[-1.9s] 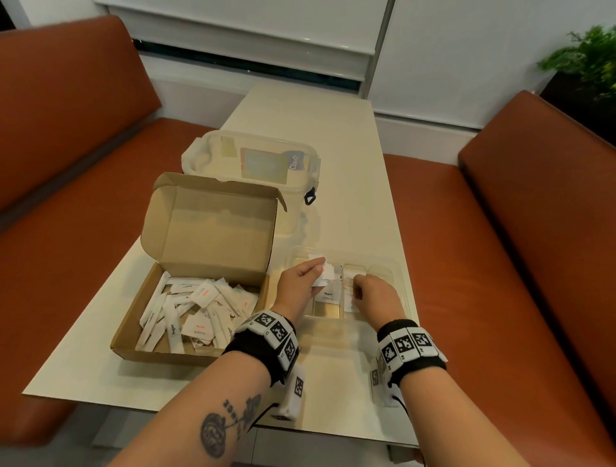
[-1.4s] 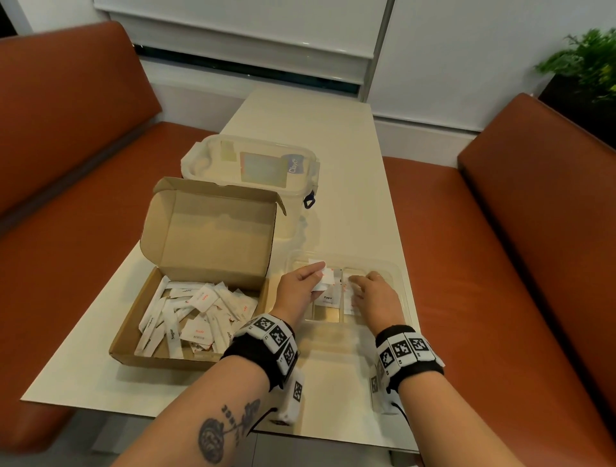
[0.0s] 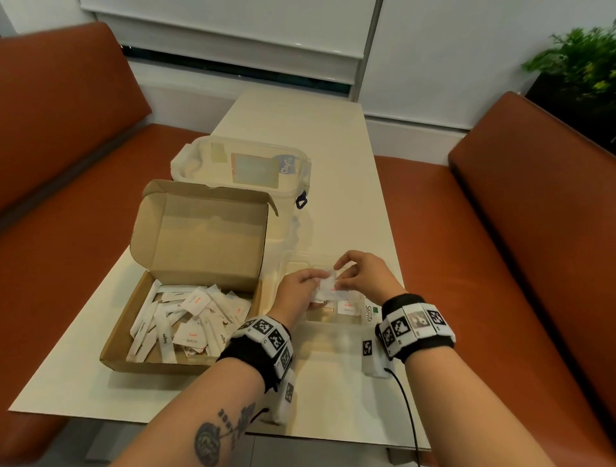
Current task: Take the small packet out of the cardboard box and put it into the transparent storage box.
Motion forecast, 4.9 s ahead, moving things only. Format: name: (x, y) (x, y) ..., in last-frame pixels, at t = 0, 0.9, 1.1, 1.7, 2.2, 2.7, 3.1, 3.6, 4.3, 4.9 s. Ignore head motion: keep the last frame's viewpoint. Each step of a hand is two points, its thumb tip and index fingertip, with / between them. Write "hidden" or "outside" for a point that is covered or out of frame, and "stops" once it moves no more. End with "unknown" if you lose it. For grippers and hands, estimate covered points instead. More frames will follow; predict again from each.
bunch of small white square packets: (321, 288) (315, 284) stops
small white packet with red print: (334, 286) (347, 288) (344, 294) (344, 294) (343, 291) hidden hidden hidden hidden hidden
left hand: (317, 278)/(329, 275) (309, 278)/(318, 267) (310, 279)/(320, 265) (310, 279)/(317, 266) (308, 283)/(320, 267) (314, 279)/(313, 254) (308, 278)/(311, 260) (308, 278)/(312, 261) (313, 274)/(319, 263) (305, 269)/(315, 265)
right hand: (335, 286)/(335, 271) (354, 275)/(348, 276) (345, 290)/(340, 290) (358, 302)/(348, 301) (346, 291)/(348, 290) (326, 277)/(333, 278) (353, 289)/(350, 292) (352, 303)/(351, 301) (320, 284)/(330, 279) (362, 292)/(356, 296)

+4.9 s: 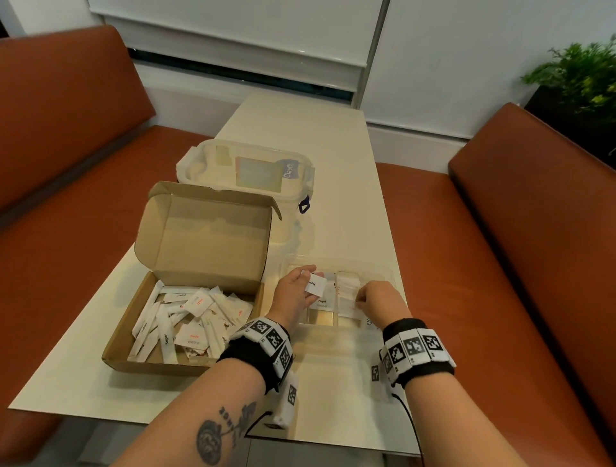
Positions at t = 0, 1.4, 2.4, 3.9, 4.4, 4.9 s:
bunch of small white square packets: (316, 285) (325, 268) (321, 288) stops
left hand: (307, 273)/(317, 269) (321, 267)/(331, 262) (277, 286)/(283, 255) (210, 257)/(221, 247) (161, 283)/(174, 273) (194, 267)/(194, 267)
right hand: (363, 297)/(357, 301) (333, 266)/(333, 264) (325, 286)/(321, 284) (224, 308)/(229, 301) (207, 343)/(214, 333) (189, 292)/(199, 291)

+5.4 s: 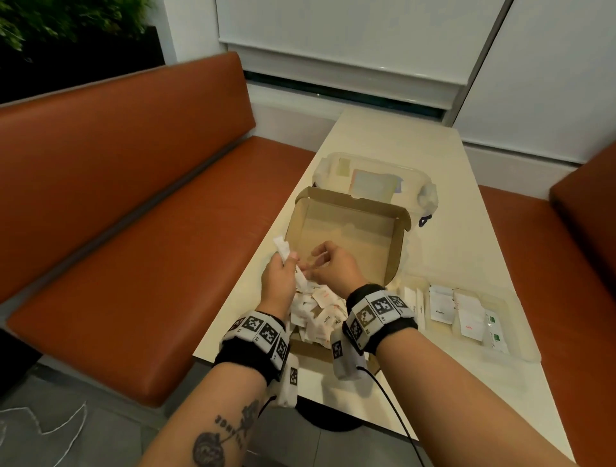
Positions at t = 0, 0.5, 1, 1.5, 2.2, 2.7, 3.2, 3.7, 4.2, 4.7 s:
bunch of white stick packets: (291, 263) (277, 270) (281, 269) (324, 252) (429, 275) (463, 290) (441, 286) (435, 281) (419, 273) (422, 274)
small white packet with black print: hidden hidden hidden hidden hidden hidden (473, 289) (456, 284) (438, 300) (439, 302)
left hand: (293, 251)/(298, 258) (279, 260)/(283, 265) (283, 258)/(287, 263) (329, 247)/(337, 246) (439, 261)/(440, 265) (486, 275)/(477, 280) (448, 275)/(448, 278) (442, 275)/(441, 272) (426, 267)/(429, 263) (431, 270)/(433, 267)
right hand: (304, 271)/(311, 258) (304, 295)/(303, 283) (311, 297)/(312, 292) (341, 257)/(339, 253) (432, 279)/(438, 279) (468, 298)/(460, 280) (478, 288)/(481, 282) (458, 288)/(461, 286) (445, 308)/(440, 307) (445, 312)/(444, 310)

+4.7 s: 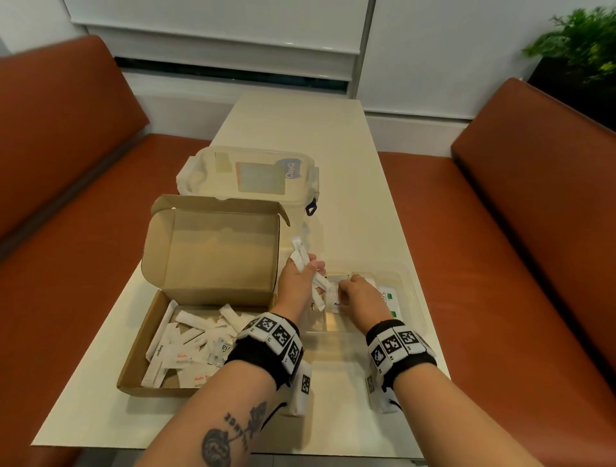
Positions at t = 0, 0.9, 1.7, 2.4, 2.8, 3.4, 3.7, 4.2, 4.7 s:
bunch of white stick packets: (309, 270) (312, 263) (298, 250) (296, 253) (294, 254) (289, 250) (306, 241) (311, 249) (295, 245)
white stick packet: hidden (327, 275) (330, 291) (309, 296) hidden hidden hidden hidden hidden
white stick packet: hidden hidden hidden hidden (316, 279) (321, 267) (339, 262) (329, 253) (306, 305)
left hand: (317, 263)/(318, 260) (313, 250)/(324, 255) (305, 247)/(313, 246) (302, 250)/(308, 247) (301, 255)/(310, 253) (295, 247)/(306, 255) (307, 244)/(316, 246) (320, 256)/(324, 257) (302, 247)/(310, 251)
right hand: (343, 301)/(342, 298) (338, 267)/(327, 267) (331, 279)/(332, 287) (322, 288)/(319, 284) (329, 279)/(318, 274) (333, 275)/(332, 267) (346, 257)/(355, 248) (329, 252)/(333, 252) (312, 293)/(308, 292)

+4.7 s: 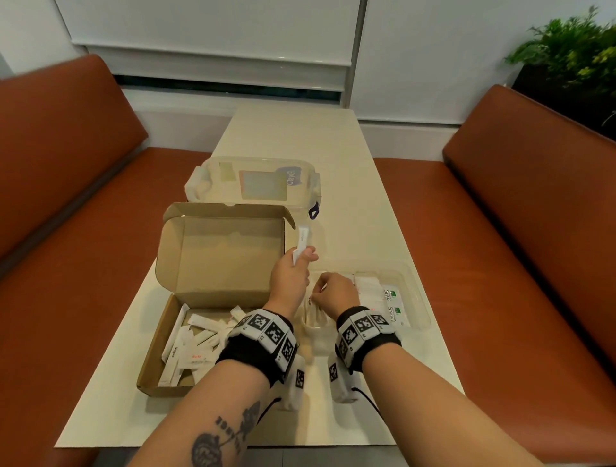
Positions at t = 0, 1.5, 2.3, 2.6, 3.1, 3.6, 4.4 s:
bunch of white stick packets: (301, 246) (307, 260) (307, 262) (309, 262) (299, 271) (300, 272) (318, 281)
white stick packet: hidden (340, 256) (342, 274) (342, 282) (323, 298) (318, 302) hidden
left hand: (308, 248)/(316, 251) (315, 253)/(325, 256) (328, 254)/(325, 266) (329, 261)/(329, 267) (307, 275)/(308, 267) (307, 283)/(308, 269) (296, 239)/(320, 238)
right hand: (319, 292)/(314, 292) (345, 246)/(340, 254) (347, 271)/(345, 273) (345, 270)/(340, 273) (333, 292)/(326, 291) (332, 289)/(327, 284) (323, 275)/(317, 283)

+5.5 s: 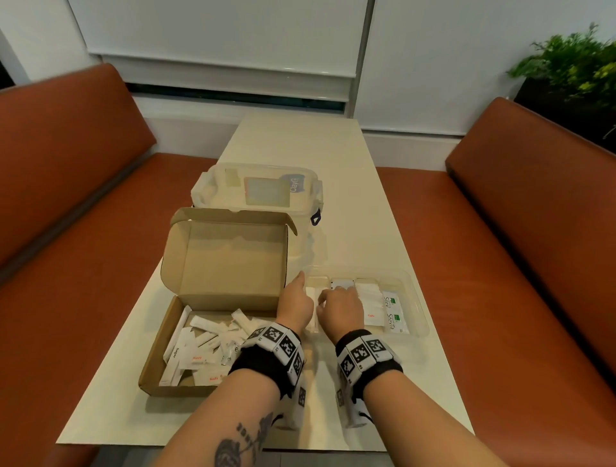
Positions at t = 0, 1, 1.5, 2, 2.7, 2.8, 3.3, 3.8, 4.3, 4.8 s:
handful of small white packets: hidden hidden hidden (241, 349) (284, 296) (294, 293) (356, 292) (355, 297) (324, 283) (333, 288)
left hand: (295, 298)/(299, 269) (263, 257)/(274, 255) (163, 314)/(162, 325) (156, 322)/(161, 324) (196, 267)/(196, 270) (230, 254)/(230, 257) (349, 291)/(353, 281) (352, 293)/(351, 285) (321, 280)/(317, 269) (326, 281)/(329, 273)
right hand: (323, 301)/(322, 299) (284, 280)/(282, 279) (238, 372)/(243, 331) (248, 370)/(238, 367) (271, 300)/(281, 283) (284, 295)/(292, 282) (355, 297)/(356, 286) (371, 302)/(371, 299) (355, 292)/(357, 289) (346, 283)/(347, 282)

